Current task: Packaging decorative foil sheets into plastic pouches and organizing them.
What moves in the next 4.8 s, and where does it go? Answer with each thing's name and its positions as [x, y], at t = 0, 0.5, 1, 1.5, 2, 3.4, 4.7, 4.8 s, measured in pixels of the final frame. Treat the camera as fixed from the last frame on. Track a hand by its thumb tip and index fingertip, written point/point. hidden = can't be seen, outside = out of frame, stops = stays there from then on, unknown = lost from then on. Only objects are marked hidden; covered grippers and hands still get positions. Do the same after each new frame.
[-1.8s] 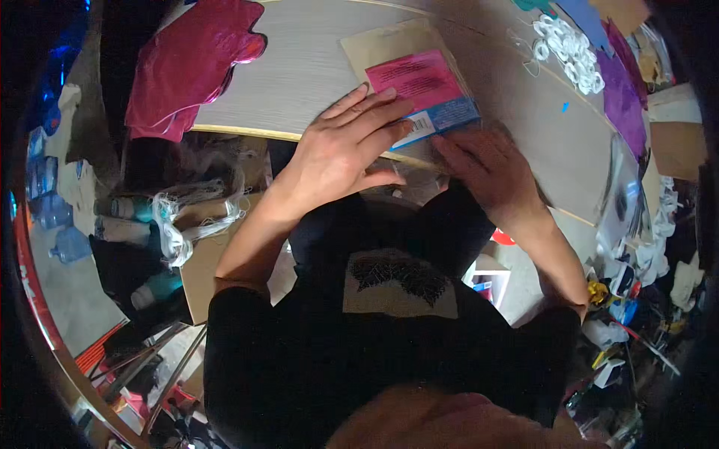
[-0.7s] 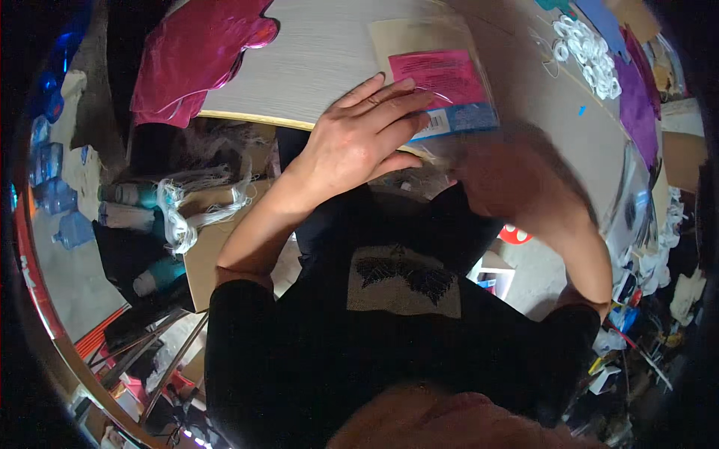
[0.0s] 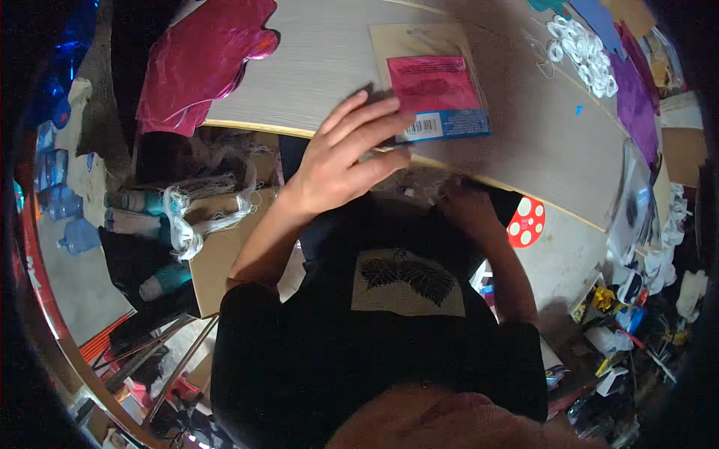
left hand: [395, 170]/[401, 152] [385, 167]/[380, 160] [375, 140]/[369, 134] [401, 163]/[416, 128] [398, 166]/[416, 131] [297, 88]/[297, 79] outside outside
right hand: [436, 208]/[437, 184] [506, 193]/[511, 167] [482, 150]/[482, 143] [472, 143]/[485, 141] [458, 174]/[465, 120] [495, 278]/[495, 273] outside outside

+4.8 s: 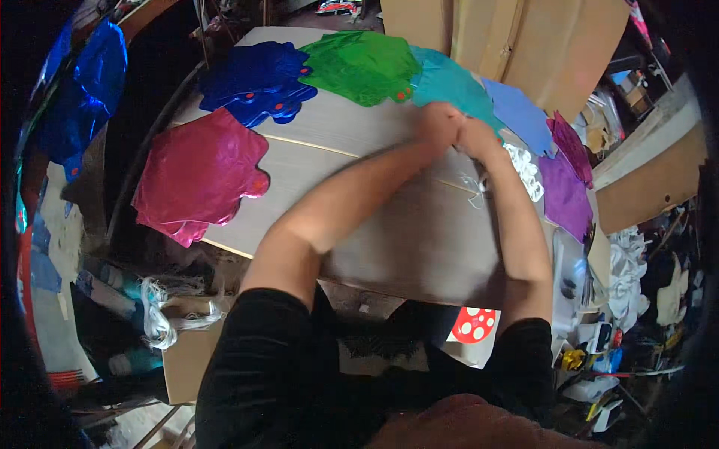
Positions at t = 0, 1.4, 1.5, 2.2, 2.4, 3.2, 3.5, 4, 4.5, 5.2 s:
teal foil sheet: [452, 83] [556, 46] [559, 20] [363, 53] [372, 58] [362, 51] [368, 48] [458, 43] [383, 4] [253, 60]
green foil sheet: [363, 67] [363, 67] [363, 67] [363, 67] [363, 67] [367, 89] [372, 80] [440, 4] [365, 12] [213, 73]
left hand: [467, 129]/[464, 126] [448, 165]/[444, 139] [438, 162]/[433, 138] [320, 95]/[321, 81] [333, 91]/[334, 82] [348, 88]/[347, 86] [351, 89]/[353, 82] [366, 100]/[358, 91] [254, 87]/[255, 74] [239, 87]/[240, 86]
right hand: [450, 131]/[455, 119] [550, 43]/[553, 51] [570, 23]/[579, 34] [357, 85]/[355, 83] [364, 90]/[363, 88] [366, 80]/[378, 80] [370, 71]/[380, 73] outside outside [284, 82]/[265, 82]

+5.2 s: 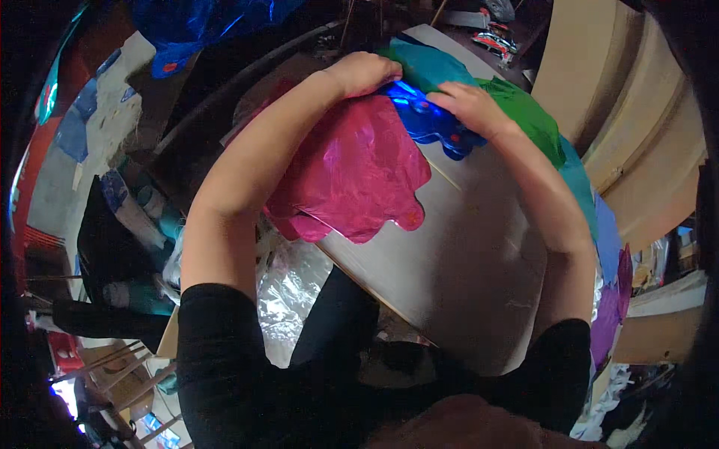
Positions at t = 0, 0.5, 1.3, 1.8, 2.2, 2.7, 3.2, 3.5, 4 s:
teal foil sheet: [433, 65] [411, 46] [446, 62] hidden hidden hidden [353, 136] [344, 136] [354, 137]
green foil sheet: [389, 53] [403, 58] [425, 68] [454, 42] [416, 56] [306, 116] [139, 280] [123, 277] [147, 250]
dark blue foil sheet: [433, 118] [440, 98] [430, 110] [441, 75] [547, 36] [473, 32] [316, 186] [319, 173] [322, 177]
pink foil sheet: [348, 168] [348, 168] [348, 168] [348, 168] [348, 168] [348, 168] [317, 211] [323, 202] [316, 202]
left hand: [395, 80]/[394, 79] [401, 90]/[402, 85] [408, 86]/[417, 75] [409, 100]/[409, 93] [413, 101]/[415, 93] [354, 119]/[363, 96] [299, 206]/[301, 189] [299, 188]/[297, 178] [296, 199]/[297, 177]
right hand: [447, 104]/[428, 94] [462, 57]/[443, 46] [433, 101]/[445, 98] [456, 67]/[458, 72] [568, 24]/[573, 27] [490, 50]/[477, 28] [345, 190]/[327, 175] [354, 203]/[328, 185] [341, 200]/[345, 186]

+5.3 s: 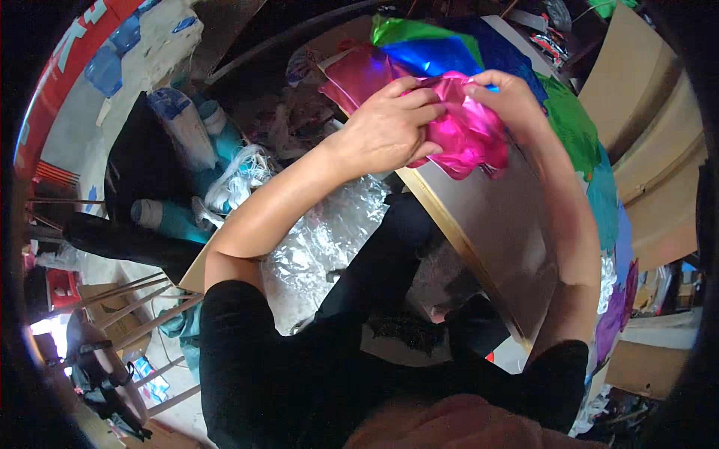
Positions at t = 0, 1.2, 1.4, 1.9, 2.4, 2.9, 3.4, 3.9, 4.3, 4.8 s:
teal foil sheet: hidden [540, 232] [526, 231] [509, 229] [513, 235] [520, 235] [523, 236] [520, 241] [520, 252] [522, 242]
green foil sheet: [413, 31] [506, 213] [492, 215] [484, 225] [497, 230] [512, 237] [525, 226] [524, 226] [514, 231] [509, 213]
dark blue foil sheet: [433, 56] [475, 237] [477, 263] [475, 269] [485, 264] [501, 261] [511, 242] [504, 252] [494, 256] [470, 282]
pink foil sheet: [466, 129] [543, 302] [531, 301] [483, 299] [481, 299] [484, 301] [480, 296] [480, 300] [462, 322] [463, 316]
left hand: [434, 150]/[416, 135] [530, 194]/[521, 192] [512, 208]/[510, 194] [517, 209]/[513, 192] [528, 212]/[533, 184] [494, 315]/[521, 307] [493, 311]/[519, 301] [492, 309]/[513, 303] [475, 325]/[495, 323] [462, 321]/[481, 319]
right hand: [466, 86]/[466, 87] [506, 285]/[519, 262] [499, 300]/[524, 276] [545, 267]/[567, 248] [549, 288]/[568, 268] [528, 329]/[534, 315] [511, 340]/[532, 319] [502, 342]/[521, 319] [495, 334]/[500, 309] [485, 317]/[487, 307]

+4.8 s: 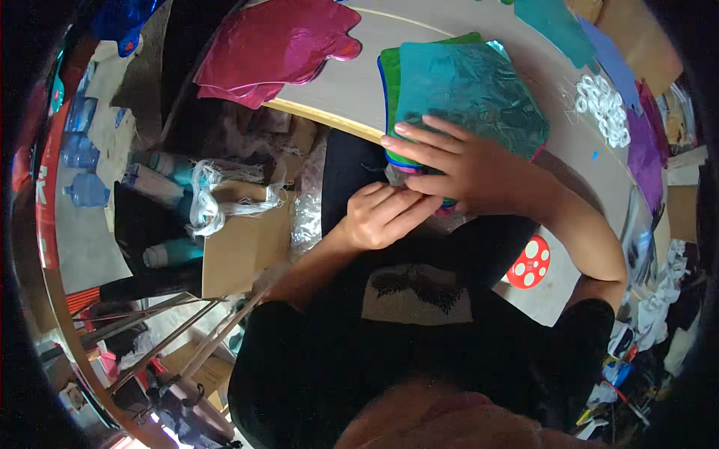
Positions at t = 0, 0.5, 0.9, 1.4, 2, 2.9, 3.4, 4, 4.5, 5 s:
teal foil sheet: [466, 99] [451, 112] [448, 116] [460, 114] [434, 78] stops
green foil sheet: [391, 73] [401, 145] hidden hidden hidden hidden hidden hidden hidden hidden
pink foil sheet: [446, 209] [470, 191] [513, 169] [523, 148] [513, 146] stops
purple foil sheet: [645, 157] [645, 157] [645, 157] [645, 157] [651, 157] [660, 143] [675, 135] [665, 130] [689, 141] [654, 110]
left hand: [417, 211]/[432, 200] [391, 73]/[386, 45] [391, 68]/[392, 42] [435, 56]/[444, 30] [635, 165]/[636, 156] [638, 180]/[640, 170] [634, 186]/[639, 172] [632, 193]/[651, 180] [629, 188]/[648, 173] unknown
right hand: [444, 197]/[431, 183] [481, 149]/[468, 102] [485, 116]/[480, 72] [541, 103]/[538, 62] [640, 188]/[641, 183] [676, 159]/[676, 160] unknown

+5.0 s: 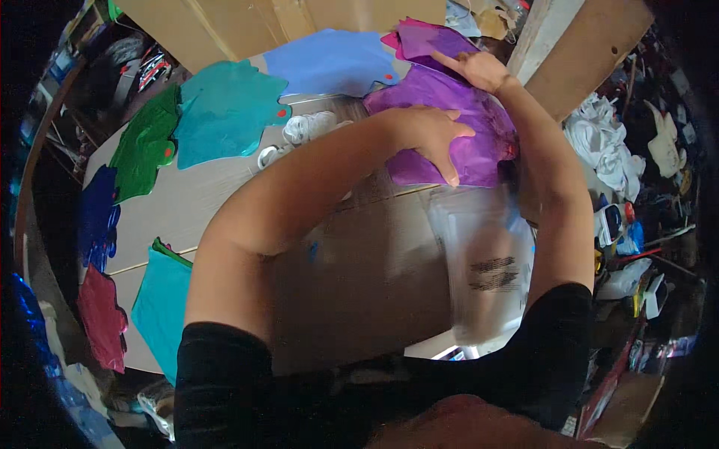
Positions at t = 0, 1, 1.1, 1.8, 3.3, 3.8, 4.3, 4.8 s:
purple foil sheet: [433, 43] [434, 40] [433, 39] [485, 7] [324, 53] [307, 50] [313, 40] outside
magenta foil sheet: [395, 42] [442, 57] [443, 58] [498, 28] [313, 73] [318, 58] [340, 21] outside
light blue foil sheet: [330, 63] [330, 63] [330, 63] [330, 63] [330, 63] [330, 63] [343, 75] [380, 25]
right hand: [462, 66]/[433, 51] [441, 66]/[451, 66] [440, 63]/[448, 65] outside [345, 85]/[317, 76] [326, 71]/[325, 61] [333, 57]/[341, 63] outside

